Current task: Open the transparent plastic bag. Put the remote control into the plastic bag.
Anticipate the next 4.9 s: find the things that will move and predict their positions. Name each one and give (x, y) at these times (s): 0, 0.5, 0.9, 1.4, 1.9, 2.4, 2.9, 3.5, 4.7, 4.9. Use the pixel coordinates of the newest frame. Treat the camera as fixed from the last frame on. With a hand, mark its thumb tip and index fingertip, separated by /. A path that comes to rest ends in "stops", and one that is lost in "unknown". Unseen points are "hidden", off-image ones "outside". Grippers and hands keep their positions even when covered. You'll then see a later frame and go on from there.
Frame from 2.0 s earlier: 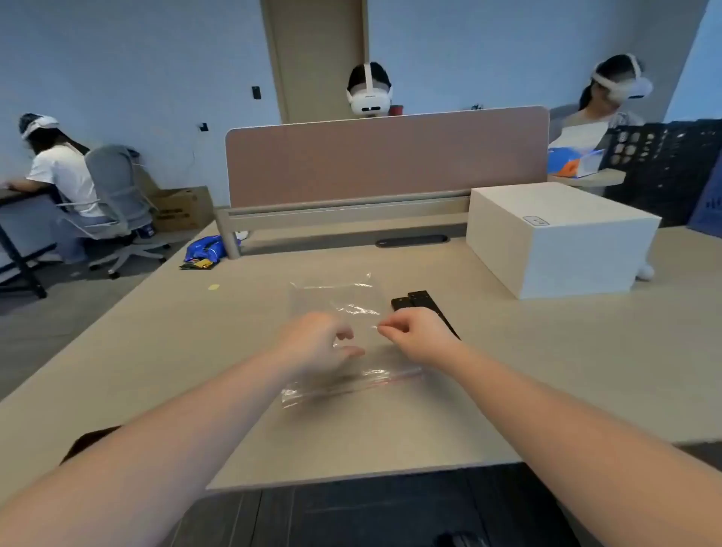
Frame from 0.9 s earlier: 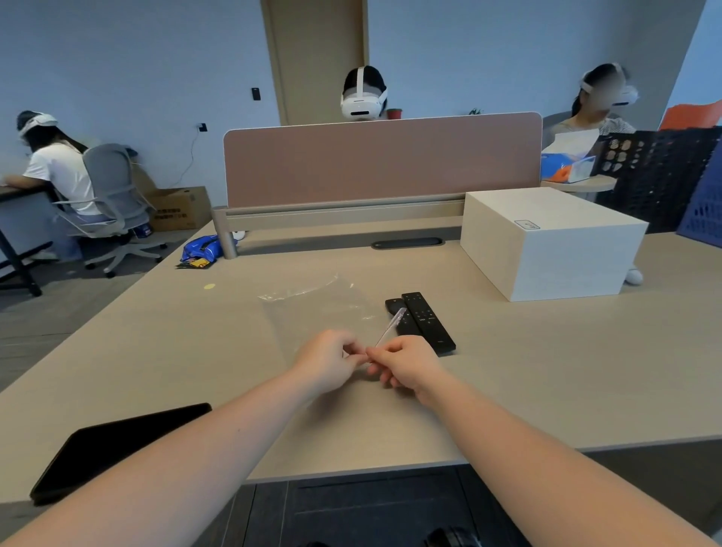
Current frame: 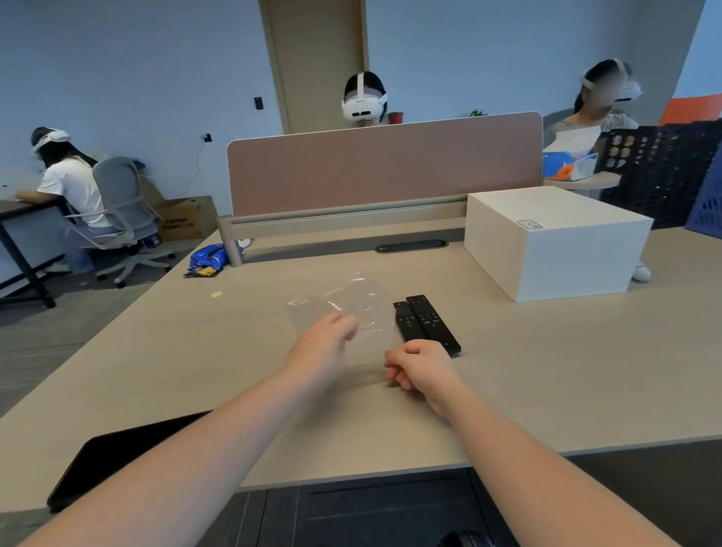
transparent zip plastic bag: (347, 329) (356, 318) (360, 319) (361, 317) (354, 311) (352, 311) (369, 310) (363, 314) stops
shorter black remote control: (410, 325) (410, 325) (410, 325) (413, 330) (417, 301) (374, 307) (372, 327) (353, 332) (343, 312) (343, 312)
left hand: (337, 339)/(348, 338) (317, 325)/(326, 271) (312, 324)/(321, 314) (325, 330)/(321, 336) (316, 330)/(312, 343) (305, 317)/(311, 330) (340, 320)/(338, 331) (337, 330)/(333, 344) (335, 331)/(333, 342) (332, 332)/(333, 335)
right hand: (388, 354)/(388, 366) (392, 361)/(388, 372) (413, 342)/(420, 366) (406, 348)/(426, 351) (423, 318)/(429, 325) (394, 319)/(409, 324) (374, 336)/(390, 343) (361, 347)/(368, 351) (400, 328)/(392, 328) (436, 327)/(444, 318)

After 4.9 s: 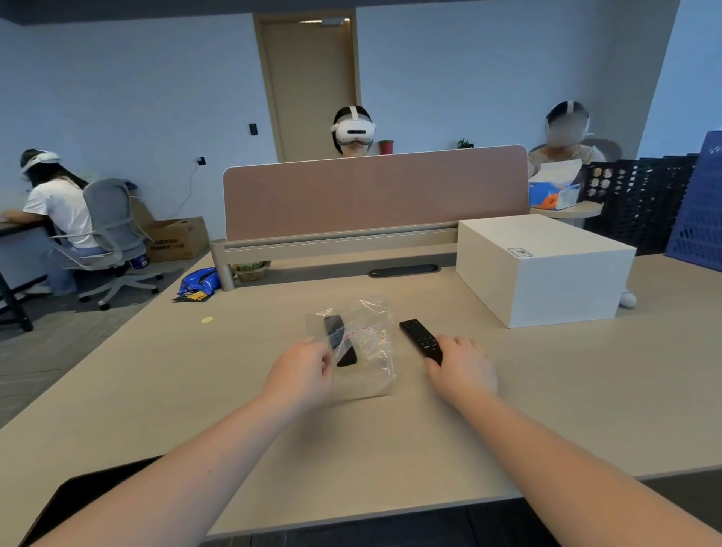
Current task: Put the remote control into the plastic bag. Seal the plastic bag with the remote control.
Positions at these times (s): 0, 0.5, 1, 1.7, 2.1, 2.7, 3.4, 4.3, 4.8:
shorter black remote control: (340, 341) (350, 351) (349, 352) hidden hidden (335, 329) (335, 329) (337, 340) (335, 340)
longer black remote control: (430, 346) (440, 325) (458, 357) (385, 351) (365, 350) (360, 335) stops
left hand: (327, 361)/(328, 364) (342, 333)/(353, 324) (357, 313)/(356, 317) (375, 324)/(379, 323) (369, 336)/(372, 321) (360, 349)/(365, 345) (349, 366)/(352, 350) (318, 375)/(325, 364) (309, 368)/(309, 374)
right hand: (431, 355)/(439, 346) (446, 344)/(442, 337) (452, 357)/(446, 357) (392, 373)/(388, 368) (372, 367)/(364, 357) (385, 363)/(374, 362) (412, 343)/(411, 334) (427, 347)/(424, 350) (440, 362)/(429, 372)

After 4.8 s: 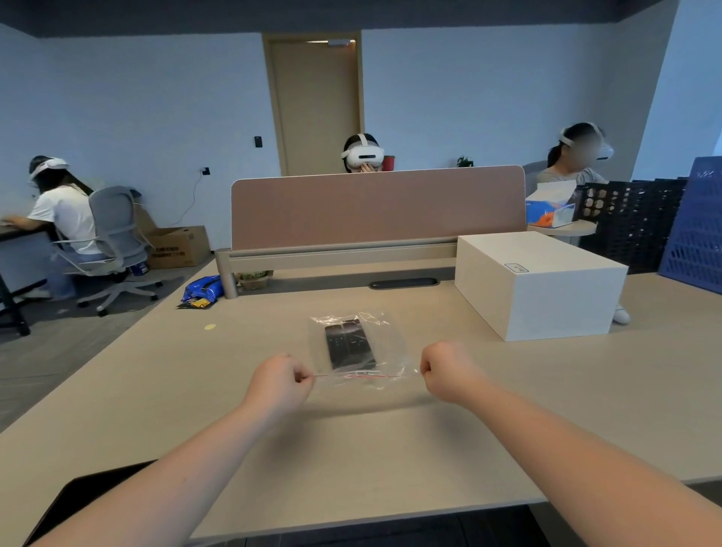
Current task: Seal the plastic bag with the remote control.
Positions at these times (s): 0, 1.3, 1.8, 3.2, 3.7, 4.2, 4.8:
left hand: (311, 375)/(311, 381) (316, 395)/(308, 405) (318, 398)/(308, 407) (313, 391)/(313, 400) (305, 407)/(308, 408) (317, 386)/(311, 393) (319, 392)/(312, 402)
right hand: (438, 372)/(428, 382) (343, 389)/(352, 389) (334, 387)/(345, 389) (336, 410)/(346, 413) (360, 428)/(357, 418) (421, 427)/(411, 414) (448, 389)/(436, 388)

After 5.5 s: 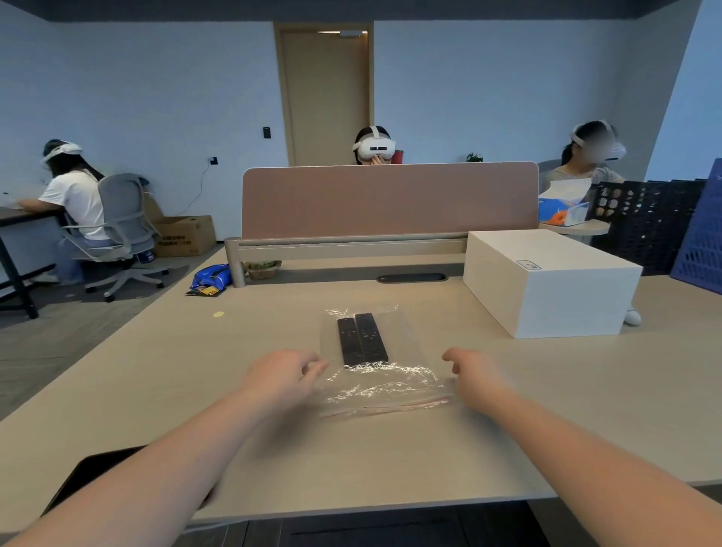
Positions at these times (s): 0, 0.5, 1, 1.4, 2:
transparent zip plastic bag: (375, 361) (375, 361) (401, 340) (436, 318) (442, 306)
shorter black remote control: (351, 341) (351, 341) (380, 329) (420, 309) (431, 298)
longer black remote control: (371, 337) (371, 337) (399, 325) (436, 308) (446, 297)
left hand: (326, 359)/(319, 367) (335, 346)/(324, 329) (380, 335)/(373, 326) (418, 313)/(413, 306) (423, 301)/(419, 293)
right hand: (465, 374)/(443, 354) (410, 340)/(421, 330) (444, 334)/(431, 320) (483, 318)/(471, 308) (481, 302)/(474, 298)

